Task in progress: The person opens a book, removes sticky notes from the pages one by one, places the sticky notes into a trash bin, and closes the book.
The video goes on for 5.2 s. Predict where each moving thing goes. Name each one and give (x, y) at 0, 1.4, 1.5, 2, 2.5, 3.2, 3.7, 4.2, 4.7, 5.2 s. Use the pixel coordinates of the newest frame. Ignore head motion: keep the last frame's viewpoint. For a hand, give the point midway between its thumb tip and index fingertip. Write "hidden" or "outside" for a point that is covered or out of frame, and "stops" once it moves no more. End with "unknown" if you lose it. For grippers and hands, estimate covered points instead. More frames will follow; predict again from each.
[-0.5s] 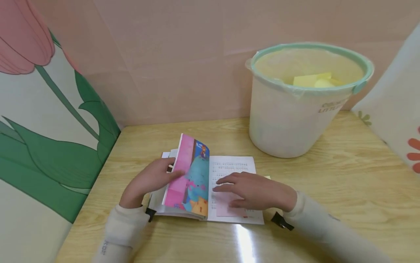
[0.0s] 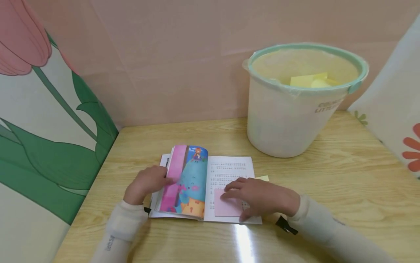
pink square sticky note: (228, 202) (228, 202) (229, 201) (234, 198) (232, 191) (232, 189) (235, 184) (238, 182) (243, 180) (246, 176)
left hand: (182, 182) (214, 186) (214, 187) (221, 194) (228, 194) (226, 193) unknown
right hand: (241, 209) (241, 206) (243, 205) (249, 200) (240, 197) (246, 191) (251, 184) (255, 181) (260, 178) (265, 175)

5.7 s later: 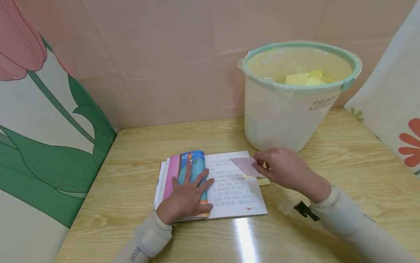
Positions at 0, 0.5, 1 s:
pink square sticky note: (248, 167) (257, 141) hidden
right hand: (266, 167) (275, 141) unknown

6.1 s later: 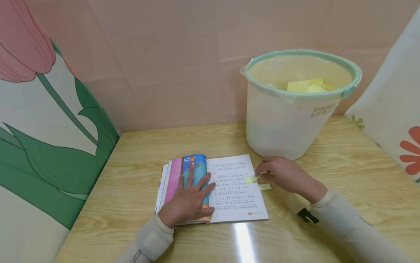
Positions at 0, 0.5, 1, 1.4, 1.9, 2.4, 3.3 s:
yellow sticky strip: (254, 178) (251, 178) (248, 176) (246, 173) (247, 171) (250, 167) hidden
right hand: (269, 178) (264, 176) (258, 175) (255, 168) (258, 165) (261, 162) unknown

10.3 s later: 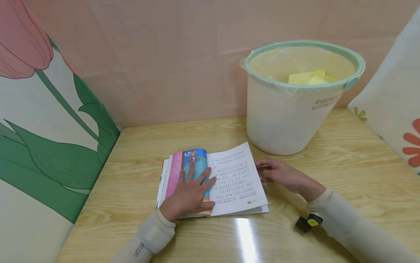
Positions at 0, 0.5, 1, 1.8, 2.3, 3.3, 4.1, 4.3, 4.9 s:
left hand: (226, 190) (226, 190) (225, 189) (212, 154) (208, 154) (196, 181) (223, 188) (225, 187) unknown
right hand: (266, 170) (266, 164) (263, 159) (226, 166) (219, 184) (243, 200) (244, 199) (243, 197) (242, 193)

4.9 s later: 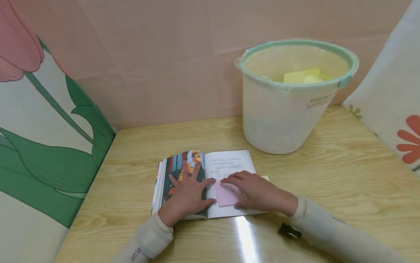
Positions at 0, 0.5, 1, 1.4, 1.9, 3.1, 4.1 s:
pink square sticky note: (229, 193) (226, 184) (226, 183) (227, 181) (228, 178) (240, 168) (253, 110)
right hand: (239, 194) (239, 186) (242, 184) (244, 182) (248, 179) (262, 168) (279, 114)

